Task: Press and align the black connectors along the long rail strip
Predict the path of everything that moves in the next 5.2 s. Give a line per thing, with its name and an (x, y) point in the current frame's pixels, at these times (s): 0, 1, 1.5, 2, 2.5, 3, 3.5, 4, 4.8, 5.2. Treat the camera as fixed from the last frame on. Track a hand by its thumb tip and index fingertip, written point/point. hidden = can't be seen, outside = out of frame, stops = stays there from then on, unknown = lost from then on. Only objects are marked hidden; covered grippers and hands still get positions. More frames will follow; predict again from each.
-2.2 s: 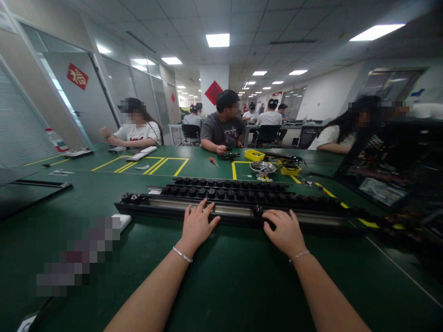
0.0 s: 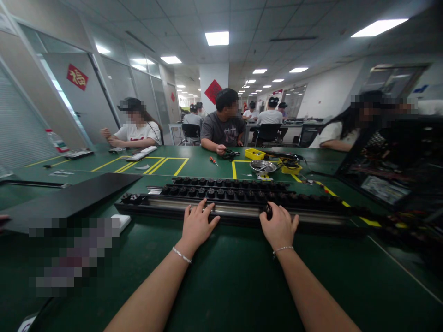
small round black connector: (269, 212) (276, 212) (277, 212) (280, 212) (282, 213) (286, 213) (289, 213) (291, 213) (295, 213) (295, 213)
right hand: (266, 213)/(268, 204) (274, 215)/(276, 205) (274, 215)/(277, 205) (277, 215)/(280, 205) (279, 215)/(282, 205) (283, 215)/(285, 206) (285, 216)/(287, 206) (287, 216)/(290, 205) (291, 216)/(294, 205) (292, 216)/(295, 205)

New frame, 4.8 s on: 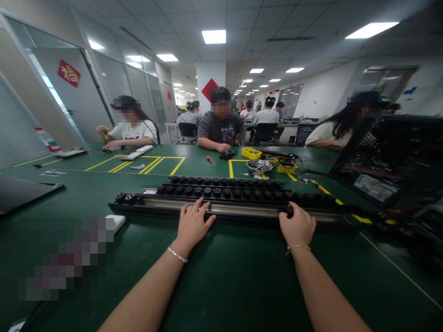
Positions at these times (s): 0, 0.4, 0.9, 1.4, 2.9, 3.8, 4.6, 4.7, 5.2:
small round black connector: (290, 211) (290, 211) (292, 212) (293, 212) (298, 212) (303, 212) (310, 213) stops
right hand: (286, 214)/(289, 203) (287, 214)/(290, 203) (288, 214)/(291, 204) (290, 214)/(293, 203) (293, 214)/(296, 206) (298, 215)/(301, 206) (304, 215)/(308, 207) stops

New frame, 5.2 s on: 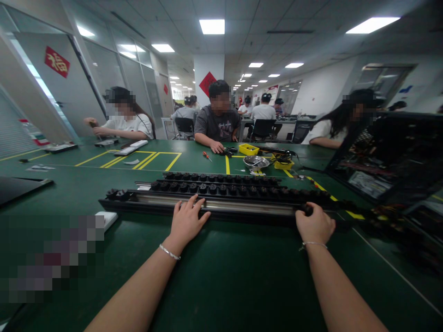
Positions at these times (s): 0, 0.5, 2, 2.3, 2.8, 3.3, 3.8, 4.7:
small round black connector: (308, 210) (308, 209) (315, 211) (318, 212) (321, 212) (324, 213) (328, 213) (333, 214)
right hand: (301, 211)/(307, 204) (301, 211)/(307, 204) (309, 212)/(313, 203) (310, 212)/(315, 204) (314, 213)/(319, 204) (317, 213)/(323, 206) (320, 213)/(326, 206) (324, 214)/(330, 208)

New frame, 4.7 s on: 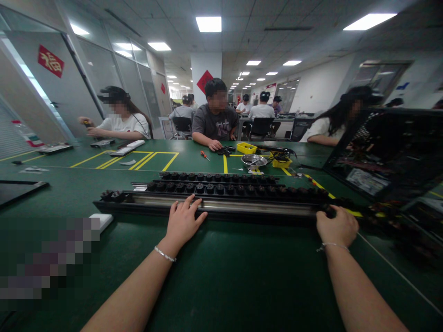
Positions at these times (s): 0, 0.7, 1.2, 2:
small round black connector: (330, 212) (333, 213) (338, 213) (345, 215)

